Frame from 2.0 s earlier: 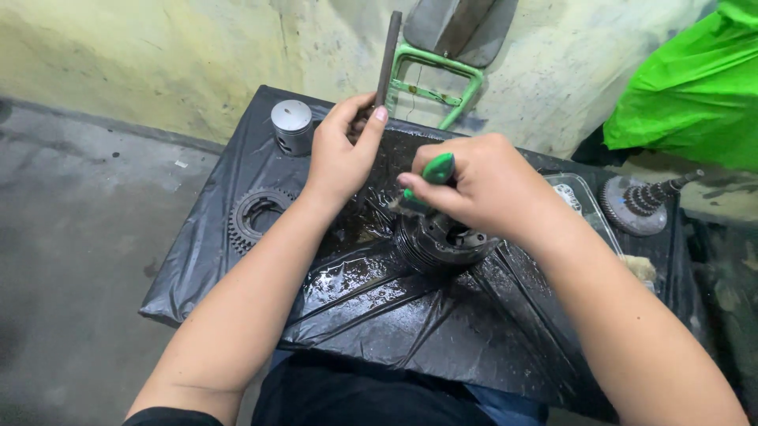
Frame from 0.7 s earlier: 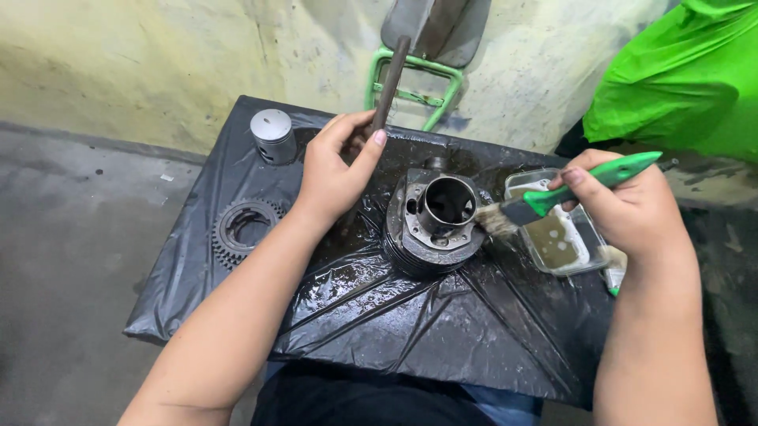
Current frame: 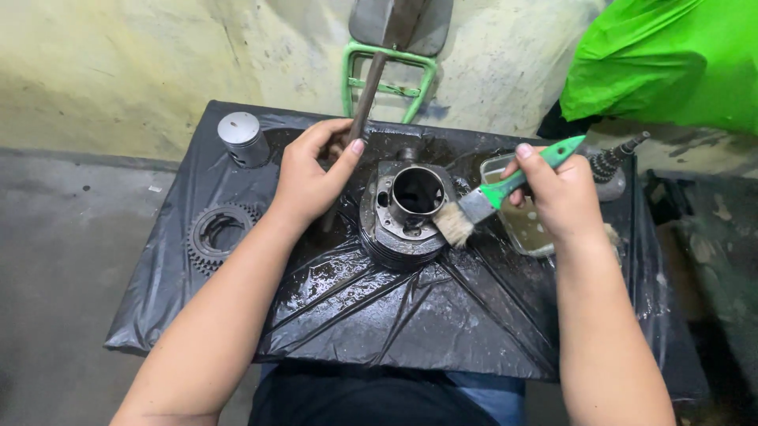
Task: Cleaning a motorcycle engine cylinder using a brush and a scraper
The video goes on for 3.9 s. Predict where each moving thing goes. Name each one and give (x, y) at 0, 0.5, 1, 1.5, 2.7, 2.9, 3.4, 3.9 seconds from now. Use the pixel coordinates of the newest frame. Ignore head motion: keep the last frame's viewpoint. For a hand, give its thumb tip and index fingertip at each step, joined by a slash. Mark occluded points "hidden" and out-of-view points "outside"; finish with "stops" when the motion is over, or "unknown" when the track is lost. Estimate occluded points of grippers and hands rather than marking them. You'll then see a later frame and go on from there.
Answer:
green-handled paintbrush: (507, 188) (509, 176) (498, 169) (502, 172) (518, 188) (512, 205) (513, 203) (527, 201)
long dark metal shaft: (354, 136) (355, 135) (356, 137) (366, 143) (370, 146) stops
left hand: (358, 143)/(356, 123) (358, 144)/(357, 123) (359, 146)/(357, 123) (367, 154)/(367, 132) (373, 159)/(374, 136) stops
right hand: (522, 150)/(509, 172) (532, 137)/(509, 157) (522, 143)/(496, 158) (527, 146)/(504, 163) (537, 164)/(523, 177) (530, 190)/(510, 196) (531, 173)/(506, 192) (558, 158)/(525, 189)

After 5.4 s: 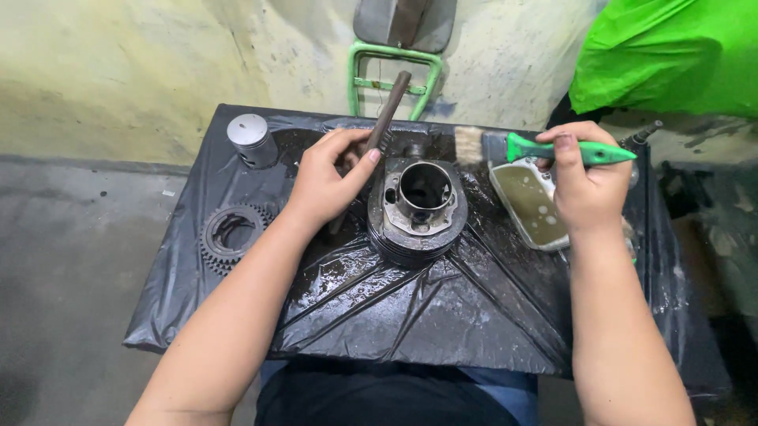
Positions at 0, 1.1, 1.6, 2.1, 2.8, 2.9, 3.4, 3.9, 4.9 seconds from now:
green-handled paintbrush: (539, 149) (486, 173) (483, 181) (496, 177) (501, 178) (518, 169) (532, 171) (513, 167) (524, 171)
right hand: (562, 131)/(543, 141) (510, 158)/(489, 167) (504, 167)/(482, 176) (521, 161)/(495, 170) (527, 163)/(503, 170) (546, 152)/(523, 163) (583, 150)/(548, 162) (552, 154)/(526, 159) (556, 146)/(530, 163)

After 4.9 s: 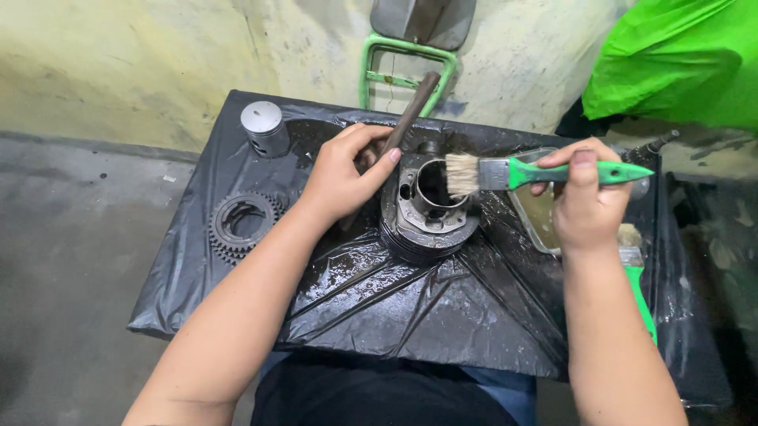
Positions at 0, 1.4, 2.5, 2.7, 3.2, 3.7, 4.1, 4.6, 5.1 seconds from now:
green-handled paintbrush: (544, 174) (569, 159) (579, 193) (533, 194) (569, 171) (560, 169) (516, 182) (512, 179) (500, 182)
right hand: (580, 151)/(550, 166) (629, 139)/(587, 153) (607, 193)/(580, 190) (558, 197)/(532, 189) (604, 168)/(587, 161) (587, 159)/(573, 159) (530, 184)/(523, 177) (526, 186)/(521, 177) (510, 189)/(505, 182)

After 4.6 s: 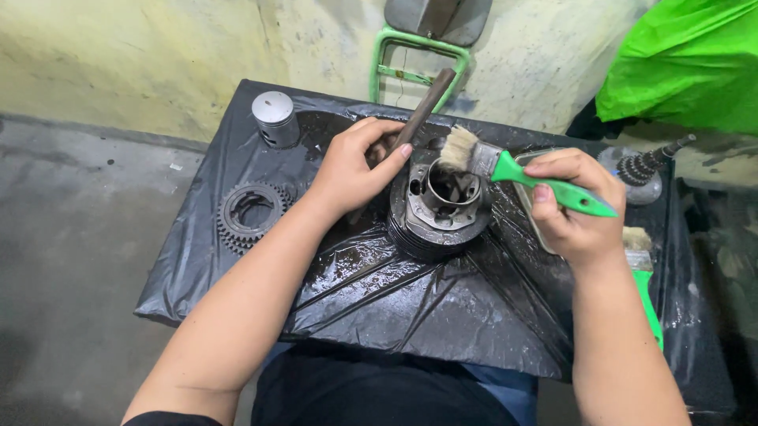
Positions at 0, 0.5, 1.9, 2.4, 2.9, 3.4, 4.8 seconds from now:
green-handled paintbrush: (523, 176) (511, 178) (511, 193) (507, 192) (515, 187) (521, 184) (531, 171)
right hand: (538, 183)/(533, 175) (522, 185)/(517, 179) (527, 196)/(515, 193) (524, 196)/(508, 194) (536, 185)/(519, 188) (558, 169)/(531, 179) (563, 165)/(569, 160)

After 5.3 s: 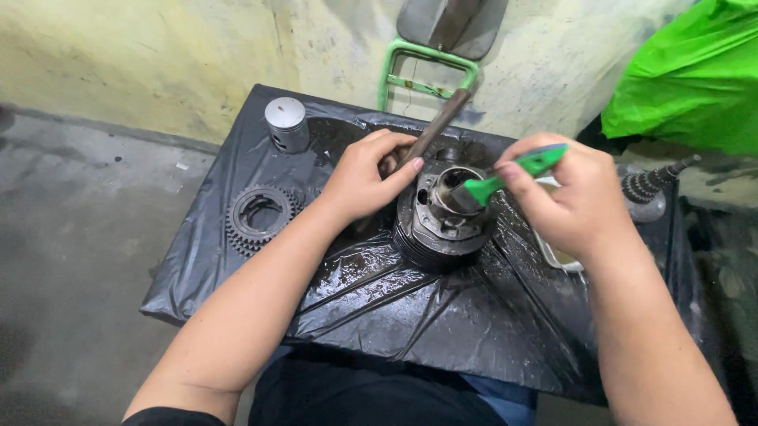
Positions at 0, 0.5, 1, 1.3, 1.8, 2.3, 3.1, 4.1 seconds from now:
green-handled paintbrush: (495, 182) (476, 190) (479, 187) (501, 167) (479, 192) (471, 186) (478, 184) (481, 189)
right hand: (505, 168)/(505, 167) (483, 162)/(473, 172) (492, 151)/(478, 168) (537, 130)/(514, 145) (472, 207)/(479, 188) (470, 187)/(479, 176) (487, 147)/(478, 162) (479, 163)/(471, 171)

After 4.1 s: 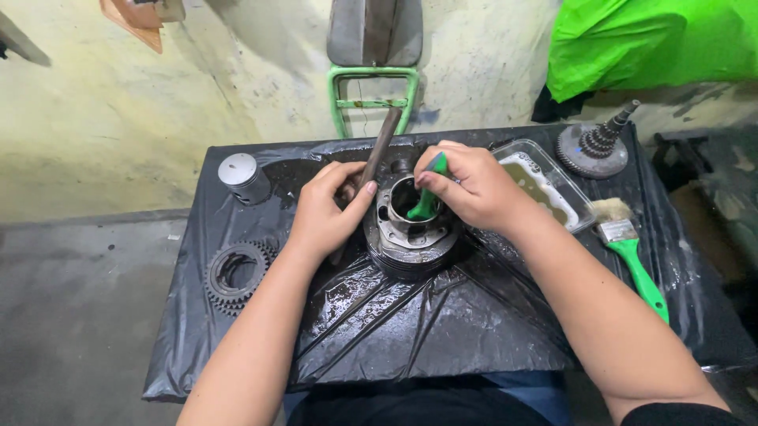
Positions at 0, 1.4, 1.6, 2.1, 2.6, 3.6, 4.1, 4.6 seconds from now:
green-handled paintbrush: (429, 195) (428, 188) (437, 178) (431, 185) (428, 188) (439, 183) (442, 180) (446, 182)
right hand: (418, 172)/(416, 180) (426, 151)/(420, 168) (449, 134)/(433, 154) (432, 144)/(422, 164) (423, 154)/(419, 169) (448, 153)/(433, 166) (458, 146)/(439, 162) (467, 150)/(446, 164)

